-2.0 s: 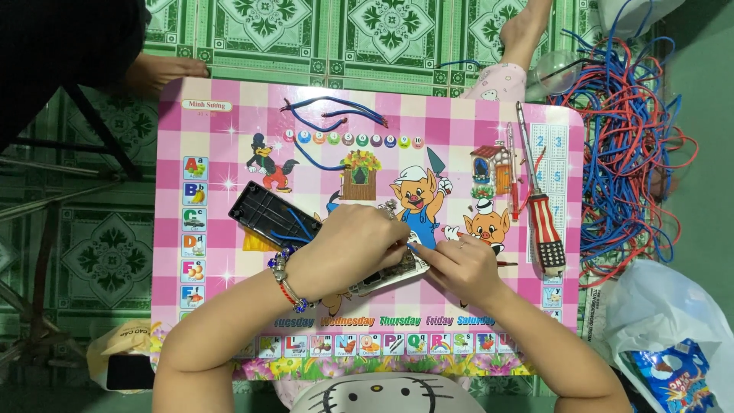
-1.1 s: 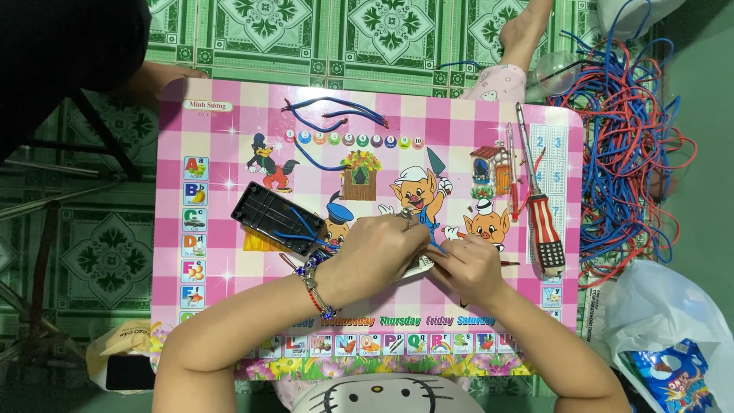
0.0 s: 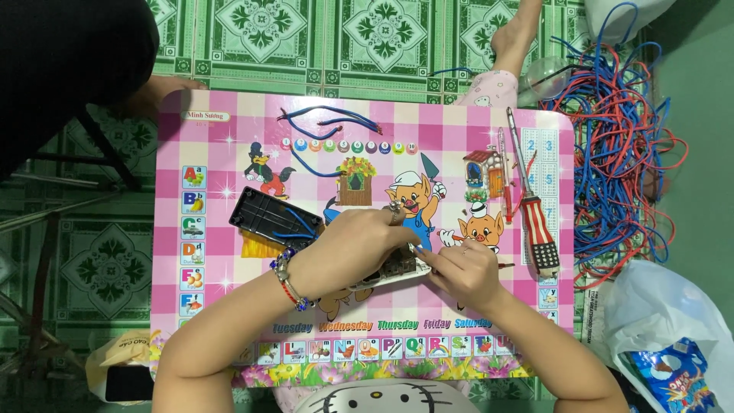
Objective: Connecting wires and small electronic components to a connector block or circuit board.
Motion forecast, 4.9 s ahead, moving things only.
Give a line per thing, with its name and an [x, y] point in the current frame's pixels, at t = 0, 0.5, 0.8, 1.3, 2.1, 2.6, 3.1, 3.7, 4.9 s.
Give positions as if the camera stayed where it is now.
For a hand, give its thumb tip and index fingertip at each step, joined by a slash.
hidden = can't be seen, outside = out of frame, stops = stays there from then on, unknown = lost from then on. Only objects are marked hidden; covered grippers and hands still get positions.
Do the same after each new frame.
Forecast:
clear tester screwdriver with red cap: [463, 260] [467, 261] [466, 261] [467, 263] [469, 267] [471, 264] [480, 248] [490, 240] [490, 240]
left hand: [403, 242]/[412, 241] [397, 244]/[406, 244] [397, 249]/[407, 248] [413, 249]/[418, 231] [404, 299]/[418, 216] [399, 268]/[410, 234] [399, 269]/[407, 234] [400, 269]/[410, 234] [395, 277]/[406, 236]
right hand: [425, 260]/[423, 253] [425, 258]/[420, 250] [425, 259]/[420, 251] [428, 259]/[420, 248] [428, 251]/[419, 246] [418, 262]/[419, 248] [434, 247]/[427, 241] [541, 173]/[537, 168] [499, 259]/[497, 241]

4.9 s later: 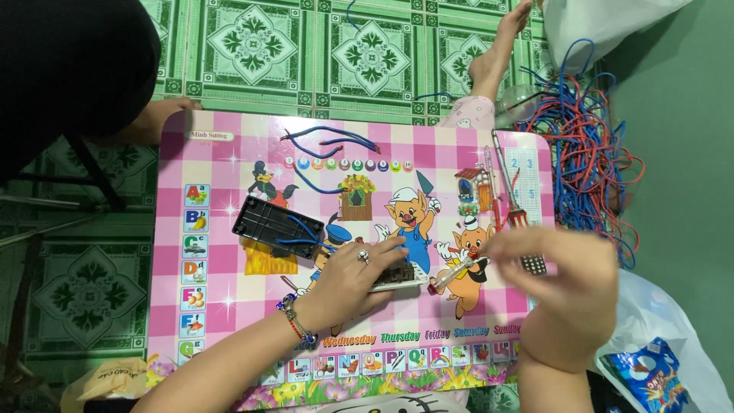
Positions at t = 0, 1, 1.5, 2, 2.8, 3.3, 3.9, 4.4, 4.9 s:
white socket block with dark terminals: [396, 275] [387, 276] [376, 276] [368, 270] [367, 274] [368, 274] [369, 274] [371, 274] [387, 269]
left hand: [392, 293]/[402, 252] [391, 287]/[397, 244] [391, 288]/[390, 240] [387, 285]/[381, 237] [387, 286]/[387, 226] [387, 284]/[386, 223] [388, 285]/[388, 224] [388, 286]/[389, 225] [392, 286]/[391, 229]
right hand: [494, 264]/[492, 248] [415, 270]/[405, 270] [390, 275]/[397, 276] [378, 270]/[388, 269] [370, 271]/[381, 270] [380, 268]/[387, 268] [376, 270]/[387, 271] [379, 272]/[385, 272] [468, 280]/[448, 254]

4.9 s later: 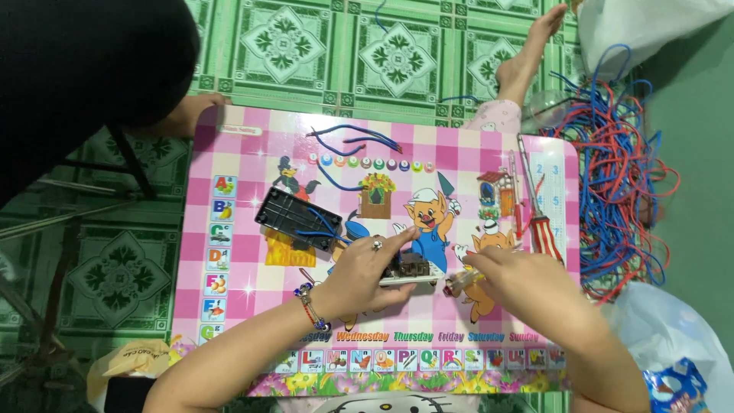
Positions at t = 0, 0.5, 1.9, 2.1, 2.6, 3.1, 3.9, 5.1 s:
clear tester screwdriver with red cap: [468, 276] [531, 320] [447, 293] [447, 294] [438, 296] [444, 287] [436, 289] [432, 286]
left hand: [412, 285]/[415, 228] [409, 283]/[414, 232] [408, 283]/[416, 242] stops
right hand: [490, 285]/[471, 257] [506, 326]/[536, 312] [438, 296]/[434, 290] [440, 297]/[436, 292] [431, 300]/[437, 288] [452, 305]/[464, 299] [436, 307]/[441, 292] [437, 306]/[442, 299]

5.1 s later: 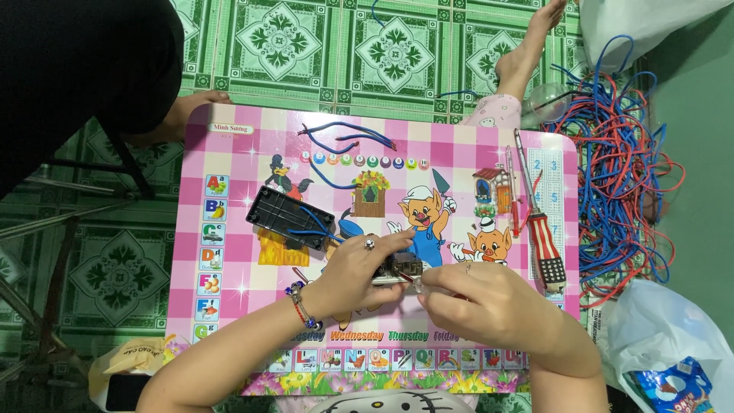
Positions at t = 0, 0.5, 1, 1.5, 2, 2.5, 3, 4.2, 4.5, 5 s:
right hand: [428, 305]/[432, 298] [420, 295]/[422, 290] [410, 295]/[417, 283] [420, 295]/[419, 288] [415, 296]/[409, 287] [413, 297]/[405, 282] [425, 296]/[426, 284] [424, 311]/[421, 301] [408, 280]/[429, 277] [410, 285]/[427, 280]

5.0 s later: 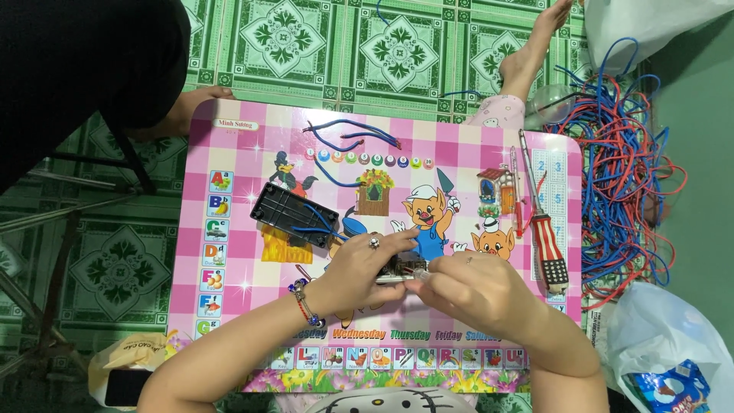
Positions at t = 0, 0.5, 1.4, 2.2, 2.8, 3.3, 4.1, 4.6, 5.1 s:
clear tester screwdriver with red cap: [422, 276] [419, 281] [418, 284] [413, 295] [418, 290] [420, 285] [416, 282] [432, 280] [418, 284]
right hand: [413, 284]/[432, 278] [424, 295]/[421, 279] [428, 300]/[429, 289] [415, 302]/[416, 284] [430, 319]/[427, 302] [422, 302]/[427, 297] [413, 300]/[423, 292] [430, 291]/[453, 286] [418, 301]/[433, 296]

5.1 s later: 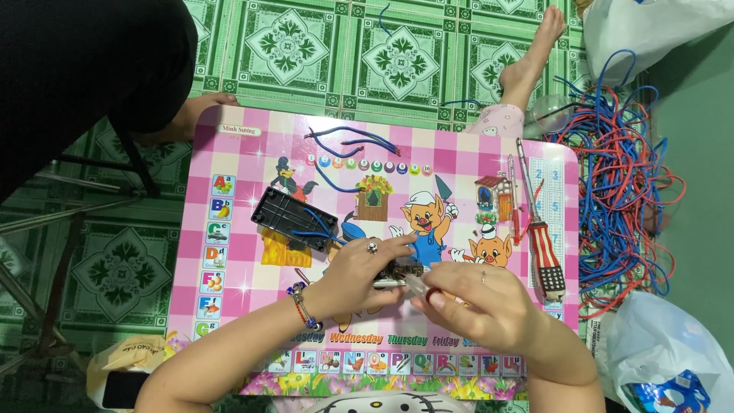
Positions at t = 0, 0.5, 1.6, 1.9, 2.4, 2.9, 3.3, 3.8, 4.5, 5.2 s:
clear tester screwdriver with red cap: [417, 287] [416, 296] [422, 282] [423, 285] [429, 286] [430, 278] [426, 282] [427, 280] [413, 298] [412, 282]
right hand: [417, 304]/[432, 298] [421, 310]/[422, 309] [419, 297]/[433, 294] [424, 300]/[440, 296] [431, 297]/[457, 292] [429, 287]/[449, 280] [426, 293]/[450, 288] [426, 291]/[451, 287] [420, 318]/[427, 316] [422, 299]/[428, 291]

